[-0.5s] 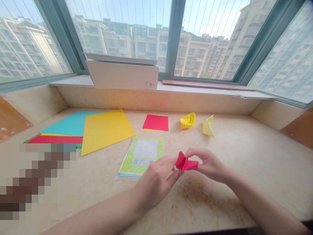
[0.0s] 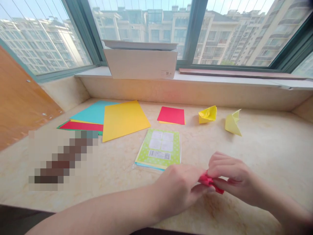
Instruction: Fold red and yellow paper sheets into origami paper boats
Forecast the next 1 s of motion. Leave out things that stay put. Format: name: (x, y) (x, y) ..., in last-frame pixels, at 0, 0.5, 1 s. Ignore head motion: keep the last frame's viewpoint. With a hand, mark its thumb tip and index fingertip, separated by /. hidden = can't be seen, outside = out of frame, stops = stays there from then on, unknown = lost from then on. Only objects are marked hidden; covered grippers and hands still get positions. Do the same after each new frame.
red origami boat: (209, 181) (205, 172) (207, 172)
left hand: (213, 191)/(208, 188) (205, 170)/(207, 174) (207, 178)/(217, 178)
right hand: (208, 179)/(207, 187) (214, 182)/(206, 170) (216, 176)/(211, 176)

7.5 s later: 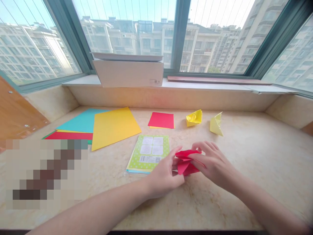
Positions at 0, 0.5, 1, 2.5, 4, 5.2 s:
red origami boat: (187, 162) (188, 164) (186, 163) (202, 159) (264, 141) (264, 141)
left hand: (187, 179)/(184, 147) (190, 192)/(197, 190) (192, 200)/(189, 203) (190, 197)/(193, 202) (186, 190)/(195, 195) (166, 168)/(171, 169)
right hand: (194, 158)/(188, 158) (199, 161)/(198, 165) (195, 158)/(198, 164) (204, 153)/(199, 157) (245, 135)/(243, 132) (212, 124)/(211, 120)

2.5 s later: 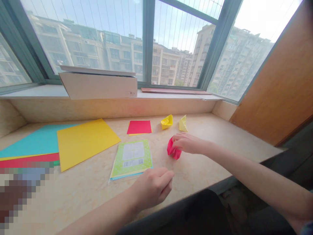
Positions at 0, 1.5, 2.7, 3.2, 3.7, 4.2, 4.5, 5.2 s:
red origami boat: (174, 149) (201, 128) (201, 128) (201, 128) (201, 128) (188, 132) (181, 127) (180, 128)
left hand: (169, 180)/(172, 184) (166, 176)/(173, 177) (149, 164)/(153, 164) (161, 127)/(163, 122) (165, 126)/(163, 123) (132, 129)/(129, 133) (102, 140)/(100, 146) (141, 155)/(139, 155)
right hand: (177, 148)/(174, 152) (201, 130)/(200, 128) (180, 125)/(179, 122) (182, 126)/(182, 124) (182, 127)/(179, 129) (180, 135)/(180, 140) (176, 129)/(176, 125) (190, 123)/(186, 122)

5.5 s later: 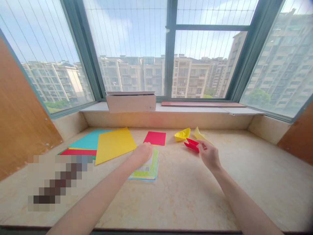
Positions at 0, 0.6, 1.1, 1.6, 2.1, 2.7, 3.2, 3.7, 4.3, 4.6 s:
small red square paper sheet: (156, 138) (155, 138) (155, 138) (154, 136) (185, 166) (184, 170) (180, 170) (174, 168) (172, 169) (170, 168)
left hand: (154, 153)/(152, 150) (154, 147)/(153, 142) (155, 148)/(154, 143) (152, 141)/(151, 139) (177, 179)/(176, 181) (169, 163)/(169, 159) (170, 163)/(172, 166) (170, 162)/(172, 162) (171, 163)/(174, 160) (170, 163)/(172, 157)
right hand: (200, 144)/(196, 142) (201, 144)/(197, 142) (200, 145)/(196, 143) (198, 144)/(194, 144) (188, 154)/(184, 162) (189, 160)/(185, 161) (191, 151)/(184, 156) (180, 155)/(173, 151) (171, 154)/(170, 151) (171, 157)/(167, 155)

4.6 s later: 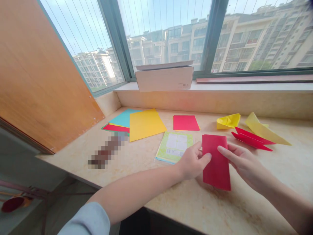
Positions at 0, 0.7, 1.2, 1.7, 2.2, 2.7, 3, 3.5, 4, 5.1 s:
small red square paper sheet: (216, 161) (218, 169) (218, 175) (218, 174) (226, 174) (229, 192) (212, 163) (210, 155) (206, 144) (215, 173)
left hand: (218, 155)/(217, 148) (216, 152)/(214, 154) (214, 149)/(213, 155) (215, 149)/(213, 154) (213, 148)/(208, 157) (211, 153)/(205, 162) (200, 135)/(195, 144) (212, 145)/(204, 159) (212, 145)/(208, 162) (220, 168)/(217, 175)
right hand: (217, 147)/(208, 143) (222, 145)/(216, 149) (220, 148)/(217, 154) (223, 144)/(220, 154) (221, 147)/(218, 157) (213, 164)/(221, 176) (220, 158)/(221, 166) (217, 151)/(219, 163) (218, 148)/(221, 165) (230, 146)/(223, 151)

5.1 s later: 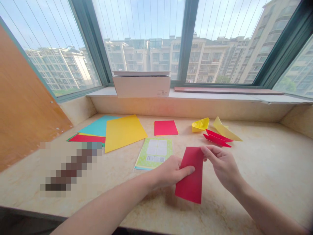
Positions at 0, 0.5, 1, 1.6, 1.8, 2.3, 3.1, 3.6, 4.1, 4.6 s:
small red square paper sheet: (191, 175) (190, 168) (191, 168) (185, 157) (184, 155) (184, 149) (193, 163) (192, 177) (189, 170) (190, 161)
left hand: (194, 169)/(193, 177) (191, 163)/(192, 170) (189, 157)/(181, 170) (182, 147)/(181, 166) (181, 146)/(178, 164) (185, 148)/(184, 168) (196, 164)/(189, 178) (194, 160)/(189, 178) (189, 151)/(190, 166) (179, 142)/(192, 155)
right hand: (200, 148)/(196, 153) (196, 156)/(192, 158) (191, 161)/(191, 170) (188, 161)/(189, 177) (188, 161)/(189, 177) (190, 155)/(189, 172) (201, 146)/(197, 155) (198, 150)/(198, 163) (194, 153)/(191, 143) (195, 151)/(196, 149)

